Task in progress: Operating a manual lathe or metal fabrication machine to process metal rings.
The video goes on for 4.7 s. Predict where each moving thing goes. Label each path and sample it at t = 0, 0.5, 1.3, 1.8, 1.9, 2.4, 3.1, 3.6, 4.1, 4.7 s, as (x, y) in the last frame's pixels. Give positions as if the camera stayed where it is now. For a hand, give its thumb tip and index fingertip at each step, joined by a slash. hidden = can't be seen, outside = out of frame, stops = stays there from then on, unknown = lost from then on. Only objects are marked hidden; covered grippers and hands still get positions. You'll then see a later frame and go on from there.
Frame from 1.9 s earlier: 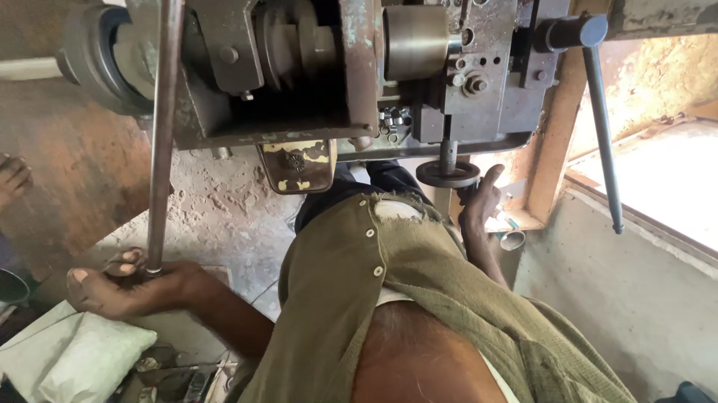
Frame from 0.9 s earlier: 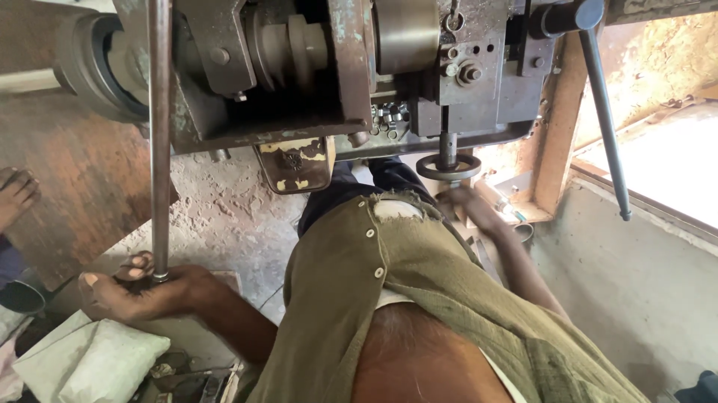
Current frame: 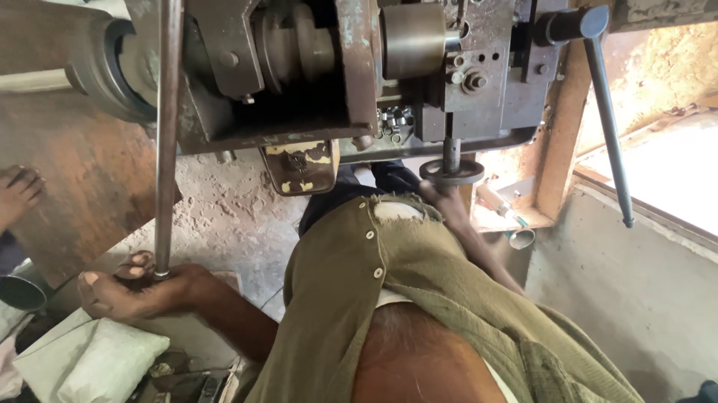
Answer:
long steel lever: (167, 130) (165, 131) (170, 130) (175, 128) (168, 131) (163, 129) (165, 130) (168, 132) (181, 135) (164, 132)
left hand: (131, 260)/(103, 281) (125, 267)/(96, 282) (130, 256)/(106, 280) (152, 259)/(122, 279) (134, 256)/(98, 280) (129, 250)/(100, 277) (129, 257)/(102, 278) (130, 261)/(105, 277) (158, 261)/(132, 281) (126, 267)/(98, 278)
right hand: (421, 188)/(428, 178) (508, 168)/(470, 181) (456, 171)/(448, 183) (438, 175)/(431, 169) (428, 180)/(428, 176) (425, 188)/(426, 184) (513, 166)/(477, 186) (431, 168)/(433, 169) (441, 173)/(433, 169) (416, 184)/(422, 186)

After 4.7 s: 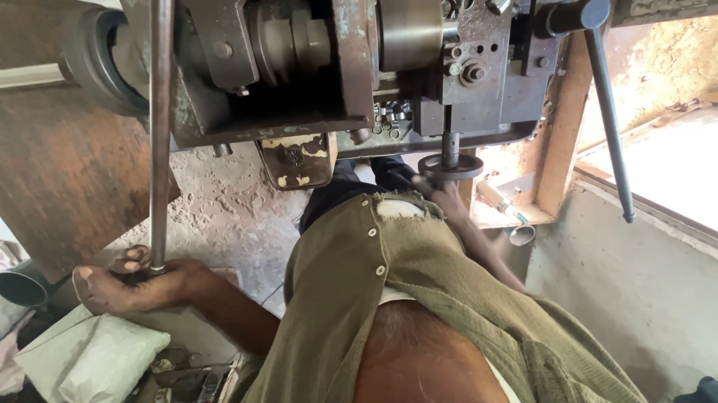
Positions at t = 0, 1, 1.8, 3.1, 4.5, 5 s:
long steel lever: (160, 125) (166, 123) (176, 128) (164, 127) stops
left hand: (123, 263)/(95, 274) (129, 252)/(103, 276) (153, 258)/(126, 276) (112, 285)/(97, 269) (134, 254)/(106, 274) (128, 256)/(106, 277)
right hand: (417, 180)/(423, 182) (491, 164)/(466, 173) (443, 168)/(432, 164) (511, 160)/(474, 179) (470, 182)/(463, 185) (497, 161)/(467, 159)

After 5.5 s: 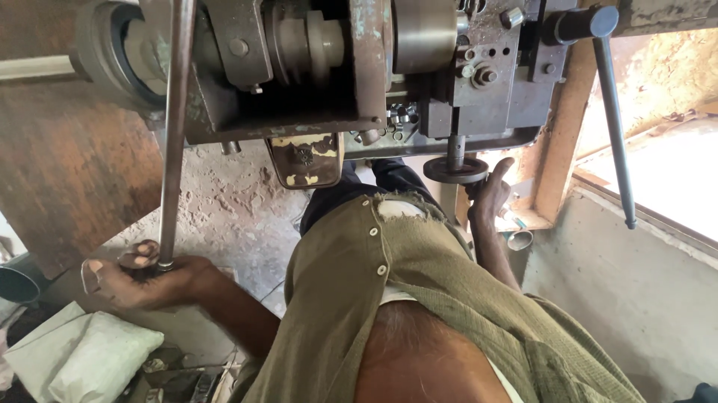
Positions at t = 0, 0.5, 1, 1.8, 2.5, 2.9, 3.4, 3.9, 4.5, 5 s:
long steel lever: (175, 123) (180, 118) (189, 132) (169, 106) stops
left hand: (137, 252)/(110, 274) (135, 250)/(106, 261) (164, 274)/(132, 279) (80, 267)/(95, 255) (96, 265)/(119, 252) (96, 260)/(105, 247) (126, 251)/(101, 270) (77, 269)/(108, 259) (87, 270)/(106, 253) (116, 254)/(88, 259)
right hand: (513, 162)/(474, 179) (431, 168)/(434, 175) (446, 183)/(433, 177) (469, 173)/(451, 177) (494, 163)/(465, 179) (466, 175)/(457, 171) (442, 175)/(431, 166) (417, 181)/(423, 173) (509, 161)/(475, 181) (415, 170)/(420, 171)

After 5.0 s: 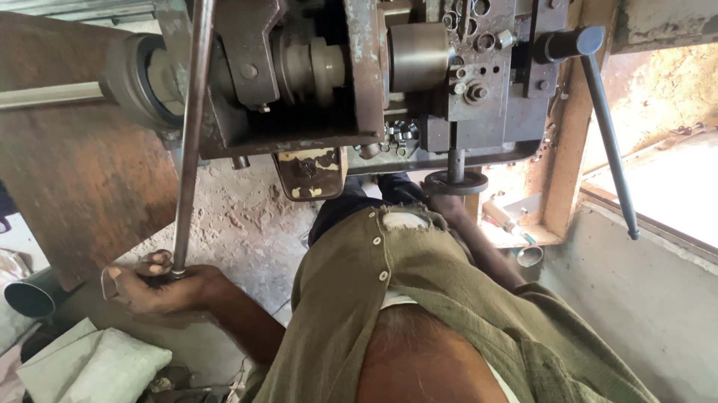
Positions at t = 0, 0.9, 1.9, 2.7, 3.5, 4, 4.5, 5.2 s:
left hand: (139, 266)/(115, 270) (116, 279)/(136, 268) (146, 268)/(126, 278) (147, 265)/(122, 278) (142, 267)/(115, 276) (144, 264)/(118, 276) (144, 274)/(122, 272) (153, 263)/(129, 275)
right hand: (420, 185)/(425, 187) (463, 199)/(457, 193) (515, 174)/(481, 195) (431, 203)/(427, 201) (431, 196)/(435, 190) (510, 174)/(477, 193) (512, 172)/(477, 191) (424, 197)/(429, 194)

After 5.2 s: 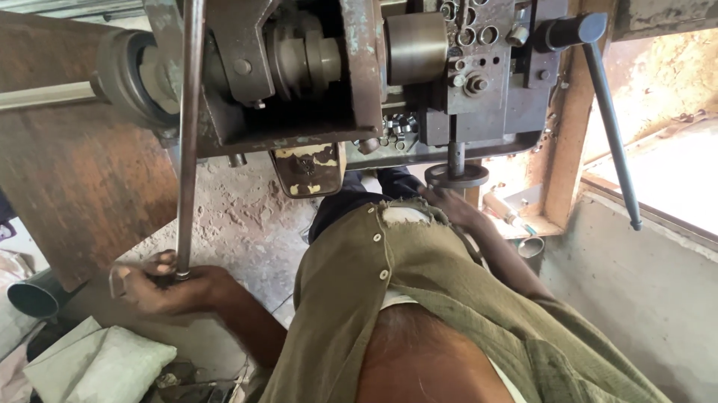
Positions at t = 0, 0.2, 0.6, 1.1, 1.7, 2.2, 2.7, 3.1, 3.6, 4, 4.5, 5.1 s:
long steel lever: (190, 128) (204, 128) (193, 126) (193, 127) (194, 127) (190, 126) stops
left hand: (152, 260)/(129, 273) (172, 260)/(148, 272) (121, 274)/(126, 258) (126, 273)/(143, 260) (129, 272)/(150, 261) (144, 266)/(128, 269) (117, 274)/(131, 258) (137, 272)/(116, 270) (146, 270)/(119, 278) (145, 261)/(119, 280) (145, 259)/(121, 272) (151, 260)/(125, 273)
right hand: (426, 192)/(431, 188) (448, 182)/(442, 176) (478, 184)/(472, 170) (510, 170)/(478, 177) (496, 172)/(475, 175) (469, 194)/(461, 200) (431, 189)/(432, 178) (434, 188)/(433, 186) (514, 171)/(478, 190) (520, 168)/(485, 189) (447, 179)/(445, 178) (445, 182)/(436, 179)

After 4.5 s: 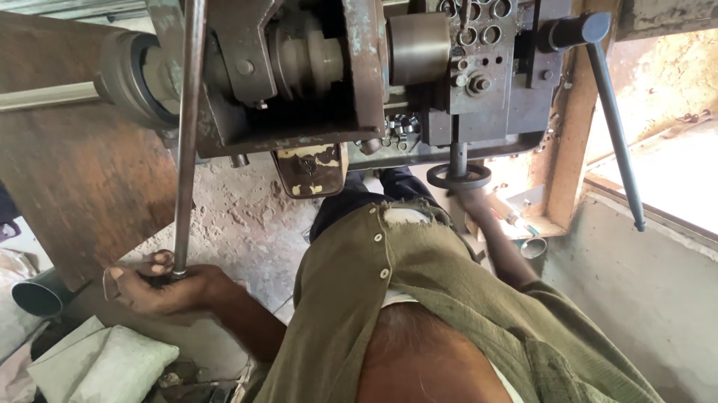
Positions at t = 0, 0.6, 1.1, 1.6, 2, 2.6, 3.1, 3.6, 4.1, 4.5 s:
right hand: (448, 179)/(446, 178) (446, 182)/(437, 180) (427, 199)/(431, 190) (515, 171)/(482, 192) (479, 175)/(462, 183) (436, 195)/(433, 194) (451, 195)/(450, 190) (491, 177)/(471, 173) (516, 172)/(482, 192) (425, 179)/(428, 186)

